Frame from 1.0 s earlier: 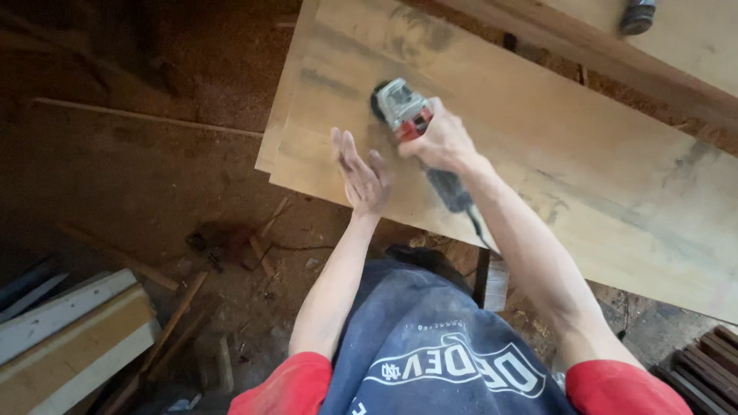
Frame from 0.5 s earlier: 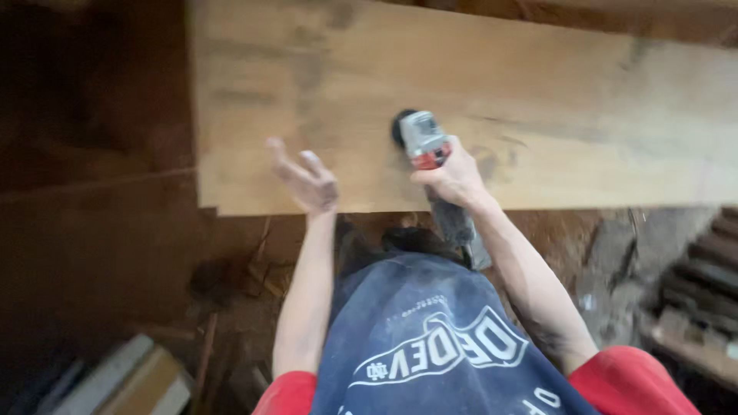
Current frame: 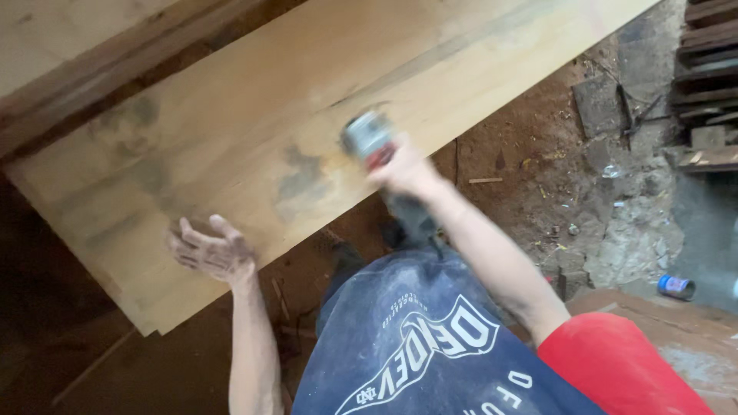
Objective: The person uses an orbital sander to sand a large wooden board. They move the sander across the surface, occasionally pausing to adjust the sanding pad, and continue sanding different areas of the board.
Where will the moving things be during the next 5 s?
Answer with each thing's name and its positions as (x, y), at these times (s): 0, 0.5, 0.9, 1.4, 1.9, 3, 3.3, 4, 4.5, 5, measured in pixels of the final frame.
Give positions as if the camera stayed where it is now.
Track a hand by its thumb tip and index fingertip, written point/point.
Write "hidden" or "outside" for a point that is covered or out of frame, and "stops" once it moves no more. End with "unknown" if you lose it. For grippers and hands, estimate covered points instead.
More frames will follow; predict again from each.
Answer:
red and gray corded disc sander: (390, 173) (479, 116) (466, 183) (368, 138) (312, 101) (183, 200) (227, 199) (530, 55) (446, 15) outside
left hand: (208, 216)/(175, 218) (274, 215)/(235, 208) (450, 226)/(427, 205) (279, 131)/(246, 101) (71, 76)/(10, 55) (251, 239)/(234, 222) (297, 228)/(278, 219) (361, 93)/(314, 62) (358, 58)/(306, 27) (343, 54)/(287, 8)
right hand: (370, 180)/(378, 151) (469, 98)/(468, 96) (504, 161)/(463, 160) (408, 107)/(365, 112) (329, 62)/(310, 72) (138, 214)/(192, 194) (215, 225)/(227, 186) (517, 50)/(533, 31) (430, 12)/outside outside

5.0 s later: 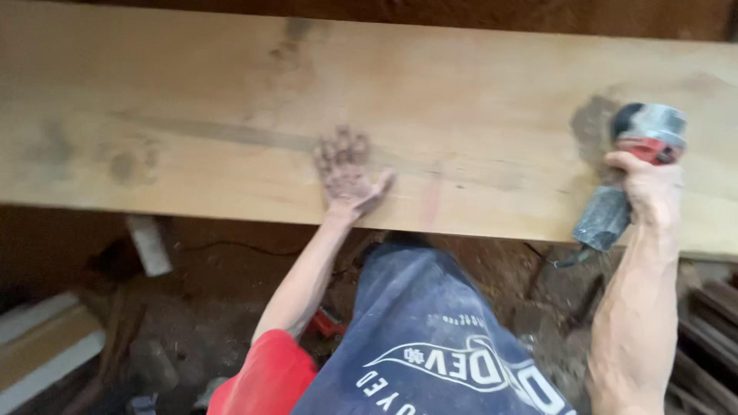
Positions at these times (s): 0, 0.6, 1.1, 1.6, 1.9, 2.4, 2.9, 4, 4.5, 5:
red and gray corded disc sander: (628, 175) (583, 236) outside outside outside outside outside outside outside outside
left hand: (390, 175)/(360, 129) (430, 183)/(394, 150) (602, 173)/(578, 128) (633, 167)/(620, 127) (634, 155)/(624, 122) (634, 151)/(628, 117) (631, 153)/(627, 119) (627, 160)/(614, 131) (673, 216)/(653, 173) (672, 190)/(639, 190)
right hand: (609, 154)/(623, 149) (567, 231)/(594, 205) outside outside outside outside outside outside outside outside

